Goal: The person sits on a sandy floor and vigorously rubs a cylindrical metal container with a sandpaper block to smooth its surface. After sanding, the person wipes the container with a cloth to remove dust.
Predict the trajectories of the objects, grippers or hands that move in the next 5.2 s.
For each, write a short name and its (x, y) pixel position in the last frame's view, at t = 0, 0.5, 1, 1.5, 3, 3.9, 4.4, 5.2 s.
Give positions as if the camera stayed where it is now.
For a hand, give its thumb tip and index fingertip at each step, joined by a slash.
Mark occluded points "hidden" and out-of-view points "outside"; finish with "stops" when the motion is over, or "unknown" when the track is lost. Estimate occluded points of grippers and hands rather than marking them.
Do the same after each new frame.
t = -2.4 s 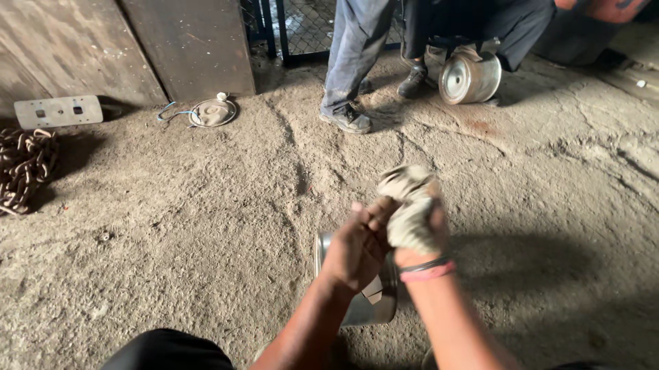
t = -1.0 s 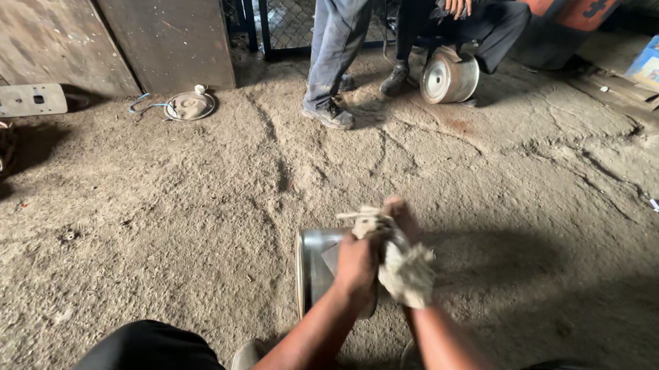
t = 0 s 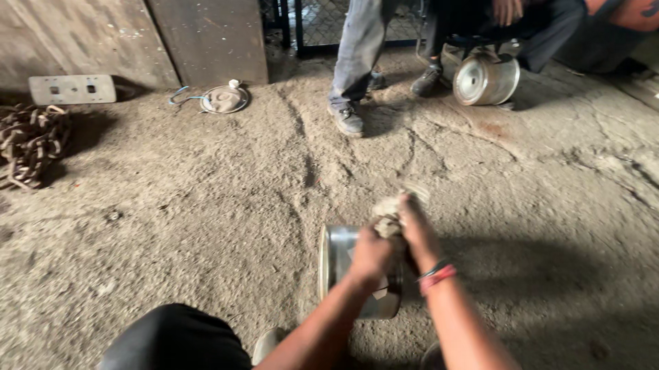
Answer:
beige cloth rag: (393, 214) (339, 210) (422, 213) (409, 216) (373, 201) (380, 208) (390, 218) (374, 227)
left hand: (399, 235)/(402, 228) (340, 210)/(330, 206) (405, 226)/(407, 209) (423, 232)/(419, 219) (369, 212)/(358, 208) (375, 216)/(362, 207) (381, 227)/(381, 218) (373, 231)/(369, 228)
right hand: (408, 194)/(396, 193) (353, 227)/(337, 220) (457, 182)/(406, 176) (441, 182)/(396, 186) (407, 233)/(400, 213) (411, 232)/(399, 214) (390, 238)/(390, 232) (482, 179)/(461, 181)

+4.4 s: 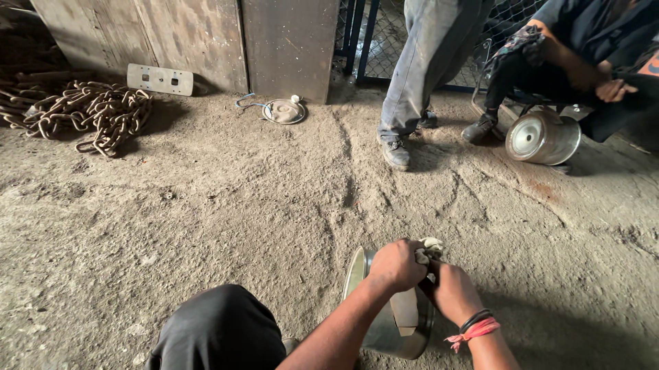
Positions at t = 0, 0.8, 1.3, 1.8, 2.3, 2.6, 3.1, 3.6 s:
beige cloth rag: (429, 255) (411, 261) (409, 262) (400, 263) (388, 263) (385, 263) (384, 262) (371, 247)
pinch of small yellowish bits: hidden hidden hidden hidden hidden hidden (568, 247) (419, 317)
left hand: (421, 262)/(421, 253) (410, 264)/(405, 260) (409, 263)/(403, 262) (409, 272)/(400, 271) (411, 279)/(397, 275) (409, 278)/(397, 274) (402, 277)/(395, 273) (419, 273)/(433, 269)
right hand: (425, 276)/(426, 269) (535, 236)/(512, 234) (577, 232)/(532, 227) (597, 207)/(523, 185) (625, 182)/(579, 143) (626, 198)/(590, 156) (604, 214)/(579, 199) (440, 241)/(391, 257)

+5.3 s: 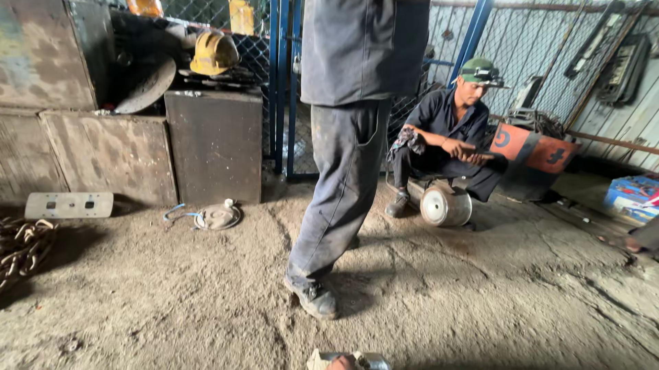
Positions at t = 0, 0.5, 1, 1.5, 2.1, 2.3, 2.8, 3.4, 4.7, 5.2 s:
beige cloth rag: hidden (356, 334) (386, 346) (410, 341) (447, 341) outside (286, 327) outside (417, 337) (456, 320)
cylindrical metal container: (360, 363) (360, 363) (360, 363) (360, 363) (360, 363) (360, 363) outside outside outside outside
right hand: (377, 301)/(327, 315) (429, 281)/(397, 279) (403, 321)/(379, 329) (422, 316)/(414, 314) (468, 304)/(457, 309) (395, 315)/(378, 323) (364, 361)/(379, 344) outside/(373, 349) (421, 333)/(425, 319) (468, 297)/(461, 304)

